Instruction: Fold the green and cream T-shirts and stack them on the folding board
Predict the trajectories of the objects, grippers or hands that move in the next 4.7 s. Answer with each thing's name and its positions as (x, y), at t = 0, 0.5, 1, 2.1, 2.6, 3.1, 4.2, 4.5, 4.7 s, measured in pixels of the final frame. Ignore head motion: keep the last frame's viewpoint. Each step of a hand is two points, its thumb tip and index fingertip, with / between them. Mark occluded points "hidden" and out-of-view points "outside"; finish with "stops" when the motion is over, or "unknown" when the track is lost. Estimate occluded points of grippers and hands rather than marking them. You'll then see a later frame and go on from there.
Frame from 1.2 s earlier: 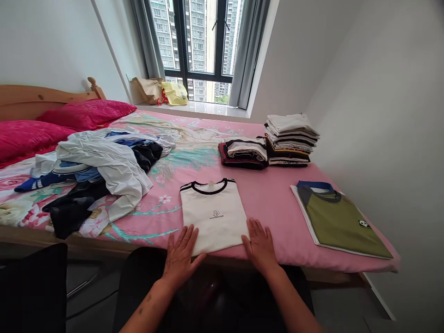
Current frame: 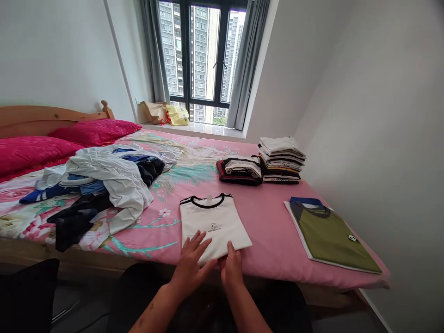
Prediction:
cream T-shirt with black collar: (214, 228) (209, 232) (207, 243) (225, 218) (224, 232) stops
left hand: (212, 260)/(213, 240) (239, 252)/(237, 232) (241, 214)/(238, 221) (204, 234)/(203, 234) (193, 260)/(194, 253) (218, 239)/(217, 225) (222, 219)/(223, 208) (217, 215)/(210, 203) (217, 214)/(213, 202)

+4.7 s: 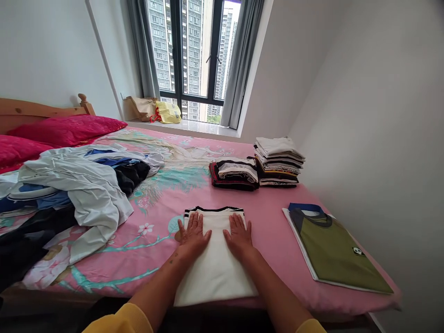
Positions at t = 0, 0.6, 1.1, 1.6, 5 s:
left hand: (209, 230)/(204, 214) (203, 224)/(197, 211) (199, 241)/(198, 226) (206, 267)/(207, 246) unknown
right hand: (224, 229)/(229, 216) (232, 222)/(241, 213) (241, 238)/(246, 226) (238, 258)/(239, 241) (183, 294)/(190, 261)

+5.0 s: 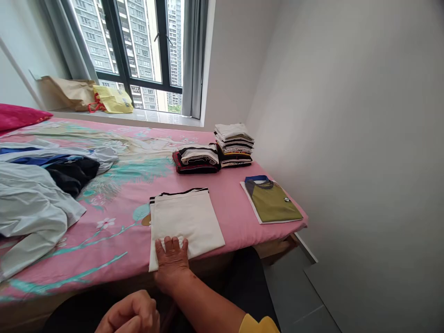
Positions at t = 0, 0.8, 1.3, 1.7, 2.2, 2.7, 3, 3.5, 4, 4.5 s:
cream T-shirt with black collar: (184, 223) (184, 223) (169, 210) (180, 165) (184, 218) (184, 236) stops
right hand: (154, 265)/(158, 239) (162, 215)/(156, 216) (208, 169)/(195, 172) (218, 163)/(208, 156) (213, 222)/(214, 221) (227, 243)/(228, 243) (196, 244)/(188, 241) (191, 233)/(184, 228) (194, 226)/(191, 216) (195, 216)/(196, 206)

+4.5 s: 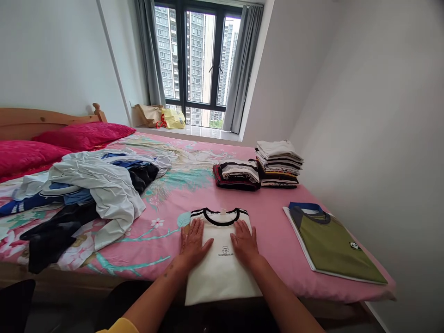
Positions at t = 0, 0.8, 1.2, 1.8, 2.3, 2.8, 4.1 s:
cream T-shirt with black collar: (222, 253) (222, 253) (222, 253) (226, 257) (225, 270) (225, 271) (315, 239)
left hand: (211, 238)/(204, 221) (203, 225)/(191, 214) (196, 266)/(189, 250) (196, 285)/(193, 283) (203, 324)/(207, 305) (198, 275)/(201, 270) (283, 224)/(271, 211)
right hand: (234, 233)/(235, 222) (240, 228)/(249, 220) (264, 270)/(267, 262) (271, 295)/(268, 297) (261, 298)/(251, 292) (271, 286)/(260, 274) unknown

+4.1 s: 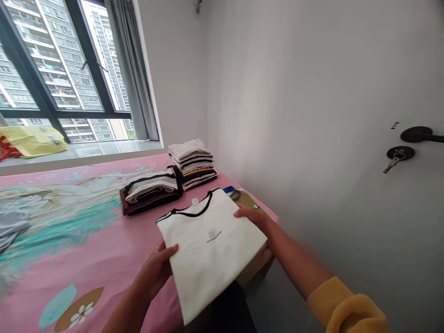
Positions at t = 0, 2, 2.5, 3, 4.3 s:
cream T-shirt with black collar: (210, 242) (240, 213) (222, 214) (199, 216) (199, 216)
left hand: (180, 245)/(177, 231) (235, 239)/(223, 229) (217, 279)/(221, 275) outside outside

